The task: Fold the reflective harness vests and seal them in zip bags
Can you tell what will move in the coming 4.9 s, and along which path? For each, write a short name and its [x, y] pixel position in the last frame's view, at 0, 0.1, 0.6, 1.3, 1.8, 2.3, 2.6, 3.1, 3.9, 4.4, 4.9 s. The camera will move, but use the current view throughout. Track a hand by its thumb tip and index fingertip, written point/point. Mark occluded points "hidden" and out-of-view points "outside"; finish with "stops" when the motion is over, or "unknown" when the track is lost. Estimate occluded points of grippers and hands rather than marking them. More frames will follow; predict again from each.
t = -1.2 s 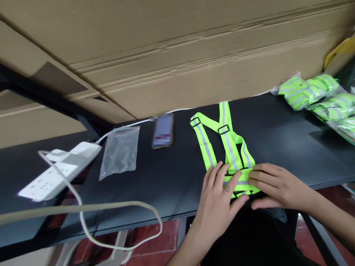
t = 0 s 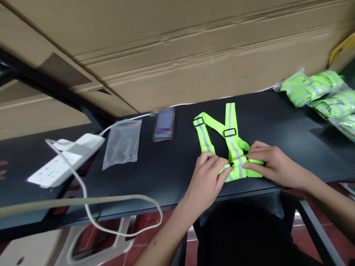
neon green reflective harness vest: [233, 151] [232, 151] [228, 142] [231, 141] [229, 137] [230, 133] [230, 132] [231, 134] [232, 127] stops
left hand: [230, 167]/[229, 168] [227, 157]/[225, 160] [227, 152]/[226, 154] [236, 156]/[231, 154] [229, 135]/[224, 134] [236, 146]/[230, 139] [236, 148]/[232, 138] [226, 150]/[231, 141] [224, 123]/[223, 127] [228, 120]/[223, 126] [230, 131]/[227, 123]
right hand: [245, 165]/[252, 172] [241, 158]/[251, 166] [238, 167]/[230, 155] [240, 159]/[236, 151] [231, 139]/[233, 129] [243, 147]/[238, 135] [241, 144]/[234, 139] [244, 154]/[234, 137] [235, 129]/[238, 131] [233, 121]/[231, 119] [234, 132]/[231, 120]

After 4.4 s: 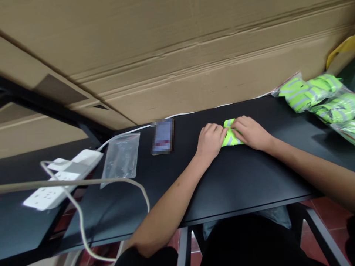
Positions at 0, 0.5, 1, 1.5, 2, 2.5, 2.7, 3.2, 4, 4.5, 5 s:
neon green reflective harness vest: [230, 134] [232, 134] [230, 123] [229, 121] [231, 104] [235, 104] [234, 104] [232, 111] [261, 121] [256, 128] [258, 133]
clear zip bag: [121, 158] [121, 158] [121, 158] [121, 158] [121, 158] [121, 158] [121, 158] [115, 157] [219, 139] [225, 143] [223, 138]
left hand: [228, 131]/[223, 135] [230, 142]/[227, 133] [225, 118]/[224, 113] [235, 124]/[227, 113] [233, 108]/[231, 104] [235, 110]/[231, 102] [237, 113]/[227, 99] [132, 133]/[107, 134] [207, 144]/[215, 111] [251, 154]/[244, 117] [242, 150]/[239, 112]
right hand: [233, 131]/[231, 128] [235, 142]/[231, 130] [228, 112]/[231, 115] [230, 110]/[228, 106] [241, 94]/[229, 101] [238, 93]/[233, 107] [233, 93]/[234, 107] [224, 111]/[235, 111] [247, 118]/[259, 122] [245, 132]/[256, 128] [244, 132]/[259, 132]

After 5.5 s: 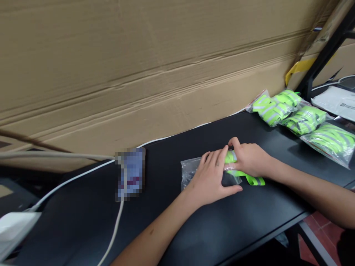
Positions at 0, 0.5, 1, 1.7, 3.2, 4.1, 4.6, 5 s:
neon green reflective harness vest: [240, 166] [239, 168] [239, 176] [237, 171] [201, 169] [219, 170] [226, 186] [219, 180]
clear zip bag: [210, 173] [209, 176] [208, 178] [208, 177] [206, 172] [216, 177] [215, 202] [214, 182]
left hand: [241, 188]/[231, 148] [243, 184]/[229, 154] [247, 200]/[234, 157] [241, 188]/[233, 156] [234, 179]/[236, 151] [228, 182]/[227, 149] [214, 162]/[209, 138] [206, 156]/[213, 135]
right hand: [222, 163]/[230, 148] [230, 169]/[232, 151] [238, 172]/[233, 160] [252, 181]/[243, 177] [231, 183]/[229, 164] [236, 179]/[227, 171] [226, 163]/[232, 160] [237, 156]/[235, 155]

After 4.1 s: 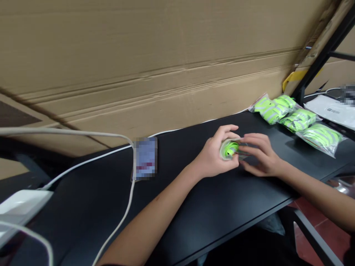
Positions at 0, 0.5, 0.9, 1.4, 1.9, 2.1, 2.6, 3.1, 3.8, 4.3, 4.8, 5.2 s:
neon green reflective harness vest: [230, 149] [238, 156] [231, 154] [232, 148] [228, 148] [228, 152] [229, 155] [229, 157] [230, 164] [232, 163] [234, 162] [233, 159]
clear zip bag: [230, 149] [237, 156] [231, 152] [232, 146] [228, 146] [229, 148] [229, 152] [229, 155] [230, 162] [232, 160] [234, 159] [234, 157]
left hand: [238, 157]/[238, 130] [229, 137]/[222, 123] [221, 135]/[225, 121] [213, 132]/[219, 131] [208, 130]/[215, 131] [209, 130]/[215, 134] [224, 134]/[220, 134] [224, 136]/[222, 136] [229, 137]/[227, 142] [231, 137]/[230, 139] [228, 139]/[225, 139] [224, 134]/[224, 135]
right hand: [242, 160]/[237, 149] [239, 137]/[244, 133] [246, 135]/[244, 134] [244, 125]/[244, 118] [247, 124]/[243, 125] [245, 125]/[244, 128] [242, 126]/[242, 132] [238, 131]/[238, 134] [234, 136]/[235, 140] [236, 140]/[239, 141] [239, 135]/[242, 141] [241, 135]/[243, 140]

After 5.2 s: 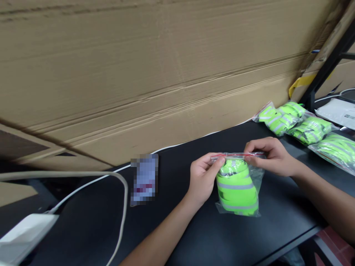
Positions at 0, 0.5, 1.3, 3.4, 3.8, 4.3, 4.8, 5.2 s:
neon green reflective harness vest: [237, 188] [236, 186] [241, 184] [227, 177] [230, 180] [221, 175] [220, 181] [223, 179]
clear zip bag: [238, 185] [237, 183] [242, 180] [230, 171] [230, 177] [220, 173] [220, 178] [222, 176]
left hand: [226, 157]/[227, 157] [228, 158]/[228, 156] [227, 159]/[225, 155] [225, 163]/[224, 165] [226, 171]/[222, 168] [210, 155]/[211, 158] [215, 157]/[214, 162] [220, 156]/[219, 159]
right hand: [245, 159]/[248, 163] [245, 160]/[250, 162] [248, 157]/[251, 159] [246, 195]/[238, 181] [234, 172]/[239, 174] [224, 155]/[222, 157] [229, 153]/[229, 157] [232, 155]/[235, 154]

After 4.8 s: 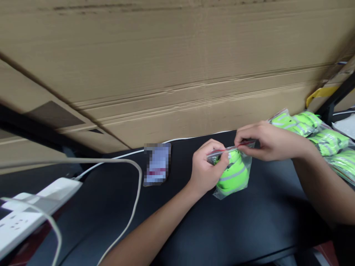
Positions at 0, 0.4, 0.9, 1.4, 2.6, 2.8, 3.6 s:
neon green reflective harness vest: [232, 174] [234, 173] [237, 178] [232, 170] [252, 150] [249, 167] [252, 169]
clear zip bag: [232, 171] [234, 170] [237, 174] [232, 168] [252, 148] [249, 165] [253, 167]
left hand: [229, 152]/[227, 156] [234, 151]/[232, 155] [236, 157]/[236, 161] [222, 150]/[222, 154] [223, 155]/[215, 149] [248, 189]/[243, 152] [258, 192]/[254, 165]
right hand: [243, 150]/[242, 154] [245, 151]/[247, 153] [237, 160]/[240, 160] [239, 149]/[251, 149] [249, 121]/[269, 132] unknown

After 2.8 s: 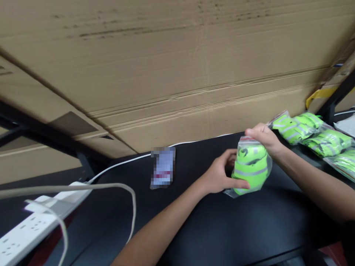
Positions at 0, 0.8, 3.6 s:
neon green reflective harness vest: [251, 167] [253, 169] [122, 182]
clear zip bag: [251, 166] [255, 167] [122, 181]
bagged neon green vest: [287, 128] [287, 128] [250, 148]
left hand: [250, 188]/[244, 154] [260, 191]/[256, 166] [144, 179]/[139, 177]

